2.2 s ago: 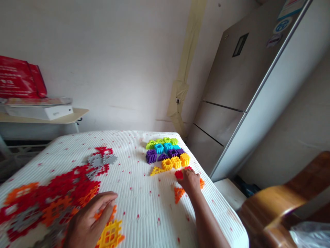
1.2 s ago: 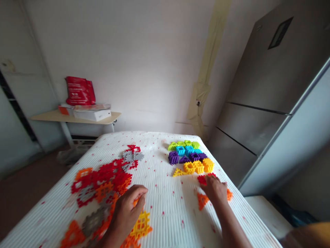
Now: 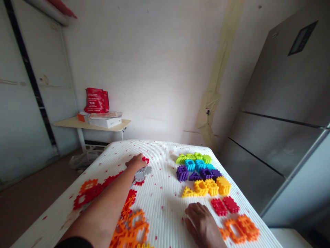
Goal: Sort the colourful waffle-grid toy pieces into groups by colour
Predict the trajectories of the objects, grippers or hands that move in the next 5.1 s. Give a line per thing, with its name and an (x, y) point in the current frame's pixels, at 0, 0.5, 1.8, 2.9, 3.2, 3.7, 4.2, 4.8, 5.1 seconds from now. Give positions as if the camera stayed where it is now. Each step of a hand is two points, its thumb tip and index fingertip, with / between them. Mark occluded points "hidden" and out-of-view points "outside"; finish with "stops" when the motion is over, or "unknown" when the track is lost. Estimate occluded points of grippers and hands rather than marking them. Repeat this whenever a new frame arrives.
red square frame piece: hidden (141, 166) (149, 219) (156, 213) (175, 214) (175, 214) (200, 205) (207, 208) (206, 207)
red square waffle piece: (145, 161) (144, 167) (138, 215) stops
left hand: (145, 161)/(143, 158) (147, 163)/(146, 161) (126, 243)/(143, 242) (130, 232)/(137, 229) (130, 231)/(136, 228) (129, 230)/(136, 228) (129, 232)/(136, 229) stops
right hand: (190, 218)/(186, 220) (189, 218)/(186, 221) (183, 225)/(184, 233) (160, 223)/(158, 221) (183, 214)/(177, 217) (178, 226)/(180, 215) (204, 213)/(205, 209) (213, 213)/(212, 212) (212, 213)/(211, 212)

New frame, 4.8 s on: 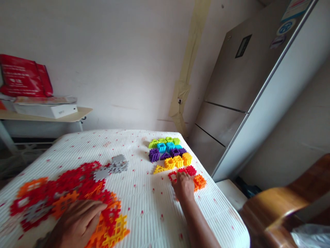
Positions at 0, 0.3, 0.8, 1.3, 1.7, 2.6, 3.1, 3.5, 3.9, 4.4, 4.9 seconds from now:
red square waffle piece: (106, 198) (106, 198) (106, 198) (106, 198) (102, 201) (113, 210) (173, 169) (184, 171) stops
left hand: (98, 214)/(106, 209) (99, 213)/(106, 209) (98, 209)/(106, 203) (96, 208)/(101, 196) (96, 206)/(102, 193) (104, 207)/(102, 204) (102, 208)/(105, 201) (103, 210)/(107, 206) (108, 213)/(113, 206) (108, 214)/(113, 206) (101, 226)/(115, 208)
right hand: (177, 180)/(177, 179) (176, 180)/(176, 180) (172, 177)/(173, 179) (151, 188)/(151, 193) (147, 191)/(149, 196) (109, 229)/(115, 199) (173, 173)/(174, 170) (183, 173)/(185, 175) (182, 174)/(185, 176) (178, 172)/(179, 171) (166, 176)/(166, 179)

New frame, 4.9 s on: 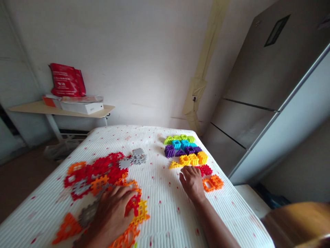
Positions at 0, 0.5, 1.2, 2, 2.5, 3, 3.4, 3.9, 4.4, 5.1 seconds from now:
red triangle piece: (134, 205) (140, 196) (143, 199) (176, 175) hidden hidden hidden (177, 175) stops
red four-hole square piece: hidden hidden hidden hidden hidden hidden (115, 176) (131, 187) (145, 203) (141, 198)
left hand: (127, 207)/(137, 194) (132, 201)/(133, 200) (141, 202)/(139, 200) (128, 194)/(130, 192) (106, 185)/(112, 178) (118, 188)/(120, 178) (115, 183)/(113, 170) (122, 190)/(124, 179) (132, 210)/(141, 208) (136, 195)/(136, 193)
right hand: (182, 172)/(181, 175) (164, 187)/(162, 187) (147, 200)/(146, 196) (183, 176)/(178, 176) (178, 176)/(175, 180) (172, 178)/(169, 181) (171, 178)/(169, 182) (160, 184)/(158, 183) (145, 216)/(144, 199) (148, 207)/(147, 184)

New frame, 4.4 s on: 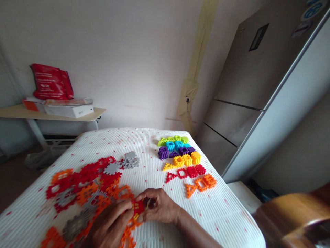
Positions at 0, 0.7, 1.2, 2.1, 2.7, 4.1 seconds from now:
red four-hole square piece: (136, 208) (131, 203) (133, 199) (154, 178) (199, 169) (198, 170)
left hand: (122, 217)/(133, 214) (127, 200)/(127, 199) (128, 198)/(124, 197) (127, 198)/(126, 196) (125, 199)/(124, 199) (104, 188)/(100, 183)
right hand: (137, 222)/(136, 204) (141, 213)/(139, 189) (134, 216)/(134, 195) (156, 189)/(158, 177) (194, 173)/(197, 173) (177, 176)/(176, 176)

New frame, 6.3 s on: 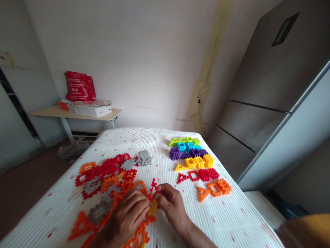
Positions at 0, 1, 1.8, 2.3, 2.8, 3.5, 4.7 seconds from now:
red triangle piece: (153, 187) (156, 193) (180, 179) stops
left hand: (143, 205)/(150, 206) (142, 201)/(144, 195) (140, 199)/(143, 199) (136, 193)/(138, 193) (116, 183)/(122, 181) (119, 190)/(135, 186) (120, 194)/(124, 189)
right hand: (157, 195)/(157, 194) (163, 192)/(157, 186) (184, 178)/(179, 178) (179, 181)/(179, 177) (182, 181)/(178, 174) (156, 202)/(157, 206) (158, 197)/(158, 203)

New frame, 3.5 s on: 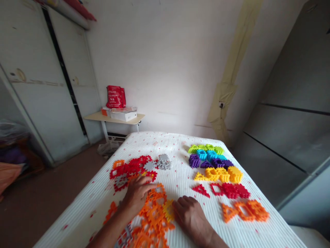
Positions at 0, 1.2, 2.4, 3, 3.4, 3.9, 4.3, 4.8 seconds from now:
red open waffle piece: hidden (149, 190) (157, 189) (158, 194) (161, 200) (158, 199) (158, 196) (158, 191)
left hand: (143, 189)/(156, 187) (143, 193)/(147, 189) (153, 191)/(157, 185) (155, 194)/(157, 197) (157, 195)/(158, 201) (151, 189)/(156, 186) (149, 188)/(154, 186) (154, 192)/(157, 192)
right hand: (176, 209)/(176, 213) (178, 204)/(178, 210) (166, 196)/(162, 189) (169, 197)/(161, 195) (179, 193)/(171, 188) (165, 204)/(156, 196) (162, 201)/(156, 193) (162, 193)/(158, 192)

